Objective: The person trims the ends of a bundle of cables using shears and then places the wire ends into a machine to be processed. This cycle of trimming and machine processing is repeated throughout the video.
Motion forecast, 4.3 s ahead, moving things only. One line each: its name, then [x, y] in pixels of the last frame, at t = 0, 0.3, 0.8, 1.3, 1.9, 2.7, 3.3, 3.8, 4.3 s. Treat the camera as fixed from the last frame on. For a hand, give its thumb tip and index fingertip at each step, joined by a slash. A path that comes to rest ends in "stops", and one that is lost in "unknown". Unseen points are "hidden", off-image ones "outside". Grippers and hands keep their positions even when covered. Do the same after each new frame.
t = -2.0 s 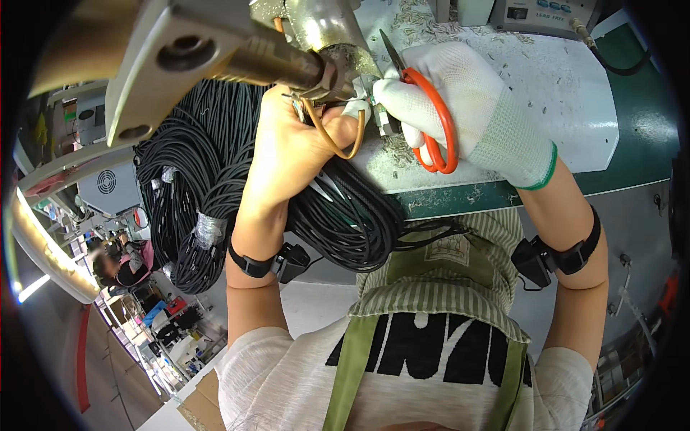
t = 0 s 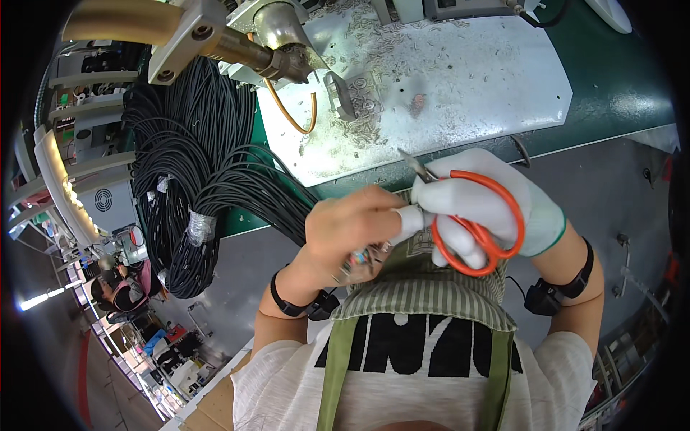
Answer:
orange-handled shears: [466, 209] [441, 195] [443, 204] [438, 220] [428, 211] [373, 87] [369, 88] [380, 91] [367, 86]
bundle of black cables with metal connectors: [307, 221] [296, 210] [304, 218] [299, 223] [294, 214] [300, 182] [308, 176] [315, 180] [305, 190]
left hand: [398, 212]/[397, 200] [390, 190]/[382, 170] [397, 186]/[385, 169] [396, 190]/[382, 172] [370, 181]/[361, 170] [313, 109]/[312, 109] [314, 112]/[313, 112] [314, 118]/[316, 115] [306, 105]/[305, 99]
right hand: [428, 209]/[433, 220] [439, 200]/[436, 167] [449, 191]/[446, 168] [412, 219]/[433, 218] [397, 217]/[398, 212] [336, 86]/[361, 107] [339, 95]/[361, 105] [352, 90]/[370, 105] [335, 85]/[357, 102]

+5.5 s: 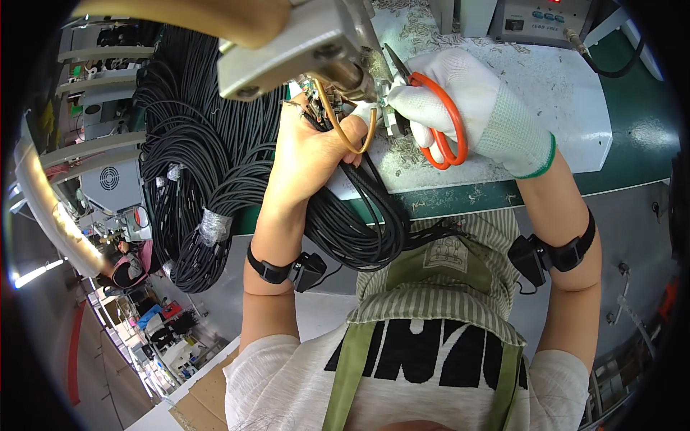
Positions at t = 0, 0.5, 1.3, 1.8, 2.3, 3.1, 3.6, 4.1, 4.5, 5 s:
orange-handled shears: [429, 102] [447, 249] [485, 231] [488, 247] [481, 254] [461, 247] [548, 232] [484, 248] [480, 269] [456, 249]
bundle of black cables with metal connectors: [345, 199] [329, 241] [351, 246] [338, 247] [335, 244] [325, 236] [342, 251] [337, 255] [340, 252] [323, 238]
left hand: [359, 123]/[360, 116] [423, 252]/[415, 201] [440, 240]/[436, 226] [418, 247]/[418, 228] [419, 255]/[414, 226] [416, 218]/[397, 203] [432, 248]/[428, 229] [424, 258]/[422, 244] [423, 303]/[432, 284] [399, 242]/[402, 223]
right hand: [397, 100]/[417, 125] [451, 217]/[460, 183] [460, 230]/[459, 227] [459, 236]/[463, 244] [445, 254]/[445, 241] [468, 231]/[463, 215] [509, 196]/[509, 176] [456, 256]/[444, 241] [450, 280]/[458, 287] [432, 246]/[439, 229]

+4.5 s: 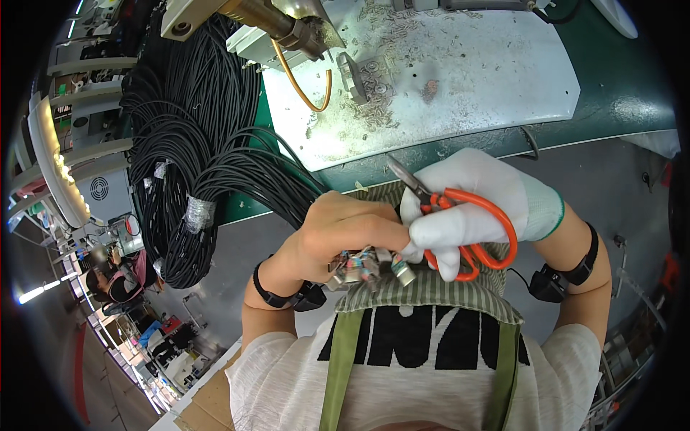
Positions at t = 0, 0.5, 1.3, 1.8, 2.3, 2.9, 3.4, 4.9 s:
orange-handled shears: [455, 215] [428, 200] [455, 204] [416, 208] [414, 196] [456, 132] [385, 67] [405, 78]
bundle of black cables with metal connectors: [310, 210] [295, 200] [306, 209] [291, 200] [292, 199] [318, 204] [307, 165] [319, 163]
left hand: [401, 259]/[408, 237] [367, 196]/[370, 180] [386, 192]/[385, 175] [369, 184]/[351, 164] [375, 172]/[357, 156] [313, 121]/[309, 130] [328, 83]/[320, 93] [317, 89]/[320, 97]
right hand: [424, 230]/[435, 238] [403, 201]/[407, 180] [428, 181]/[428, 173] [413, 191]/[408, 174] [402, 176]/[405, 161] [420, 112]/[433, 140] [351, 57]/[376, 84] [372, 69]/[388, 79]

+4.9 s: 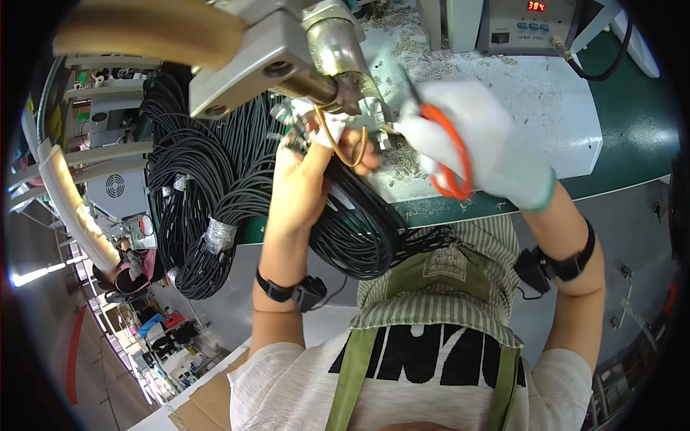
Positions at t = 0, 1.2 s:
orange-handled shears: [438, 135] [467, 265]
bundle of black cables with metal connectors: [347, 210] [334, 247]
left hand: [349, 132]/[350, 138] [395, 280]/[405, 225]
right hand: [407, 126]/[420, 131] [436, 269]/[440, 269]

